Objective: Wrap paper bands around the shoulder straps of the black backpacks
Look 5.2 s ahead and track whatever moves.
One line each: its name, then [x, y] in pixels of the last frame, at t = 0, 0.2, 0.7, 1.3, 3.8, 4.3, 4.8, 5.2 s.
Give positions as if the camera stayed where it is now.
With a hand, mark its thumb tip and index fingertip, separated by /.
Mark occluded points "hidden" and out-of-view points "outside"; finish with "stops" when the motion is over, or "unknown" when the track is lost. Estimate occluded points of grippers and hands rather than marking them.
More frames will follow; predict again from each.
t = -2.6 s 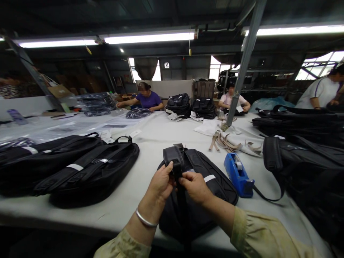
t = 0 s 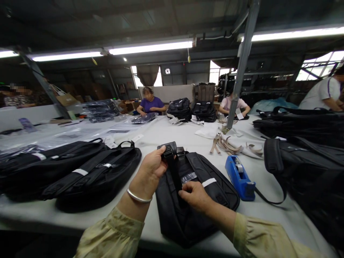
black backpack: [196, 195] [196, 195] [196, 195] [193, 195] [188, 181] [188, 187] [190, 196] [187, 195]
white and tan paper band: hidden hidden hidden hidden [212, 138] [203, 151] [190, 179] [197, 188]
left hand: [166, 147]/[169, 146] [162, 141]/[164, 139] [161, 140]/[160, 139] [164, 140]/[165, 140] unknown
right hand: [180, 192]/[182, 196] [178, 191]/[182, 195] [176, 197]/[177, 206] [168, 173]/[168, 164] [207, 148]/[207, 148] [211, 152]/[210, 154] [198, 181]/[200, 180] [194, 183]/[195, 182]

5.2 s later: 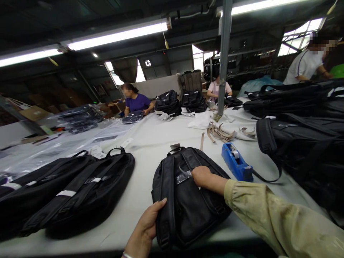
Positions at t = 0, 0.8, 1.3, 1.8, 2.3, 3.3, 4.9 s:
white and tan paper band: [197, 183] [193, 191] [181, 202] [191, 213] [196, 221] [177, 198] [166, 207]
left hand: [169, 201]/[171, 201] [167, 203]/[171, 202] [167, 202]/[170, 203] [169, 202]/[170, 202] [169, 205]/[170, 203] [169, 206]/[170, 211] [164, 205]/[165, 217]
right hand: [192, 179]/[194, 178] [197, 191]/[187, 193] [188, 200]/[185, 201] [173, 197]/[174, 205] [171, 202]/[179, 200] [179, 196]/[177, 195] [153, 207]/[149, 210]

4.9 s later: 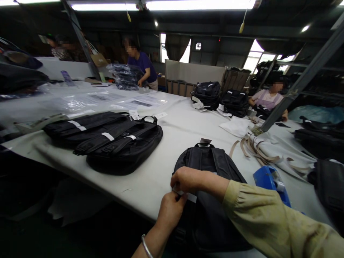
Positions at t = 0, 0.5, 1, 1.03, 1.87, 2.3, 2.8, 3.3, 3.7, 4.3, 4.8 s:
black backpack: [211, 199] [210, 198] [210, 199] [210, 199] [218, 195] hidden hidden hidden [213, 198] [212, 197] [213, 194]
piece of clear tape: hidden hidden hidden hidden hidden hidden hidden [294, 217] [242, 210] [190, 198] [190, 196]
right hand: [178, 189]/[172, 189] [182, 193]/[179, 193] [177, 196]/[180, 195] [177, 196]/[180, 195] [210, 206]/[205, 196] [328, 198]/[319, 199] unknown

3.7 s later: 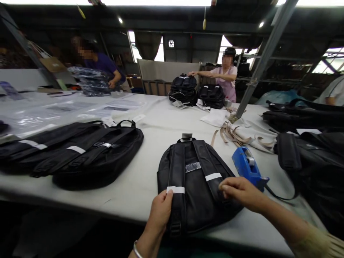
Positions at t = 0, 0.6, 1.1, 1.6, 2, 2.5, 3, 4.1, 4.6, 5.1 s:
white and tan paper band: [176, 190] [166, 190] [172, 186] [184, 187] [188, 188] [188, 185] [188, 186] [199, 190] [206, 187] [206, 187]
piece of clear tape: [220, 189] [175, 192] [174, 190] [179, 191] [179, 191] [178, 189] [176, 190] hidden hidden hidden
left hand: [173, 190]/[176, 191] [174, 191]/[179, 192] [175, 189]/[179, 192] [176, 189]/[178, 192] [175, 189]/[177, 191] [173, 189]/[175, 191] [177, 188]/[181, 191] [187, 216]/[183, 218] unknown
right hand: [224, 190]/[223, 197] [178, 191]/[181, 193] [176, 191]/[187, 195] [188, 194]/[187, 196] [189, 194]/[186, 194] [186, 188]/[189, 194] [180, 190]/[187, 191] [177, 193]/[176, 190] [190, 196]/[188, 194] [232, 196]/[234, 187]

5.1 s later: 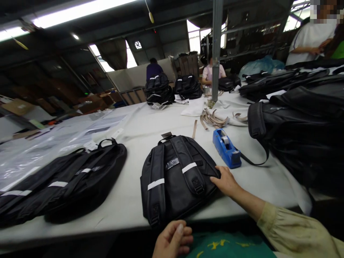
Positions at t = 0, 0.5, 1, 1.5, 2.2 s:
black backpack: [178, 178] [172, 181] [170, 183] [171, 181] [173, 179]
right hand: [213, 179]/[216, 169] [193, 178]/[195, 183] [184, 175]/[185, 175] [185, 180]/[184, 178] [195, 194]/[199, 196]

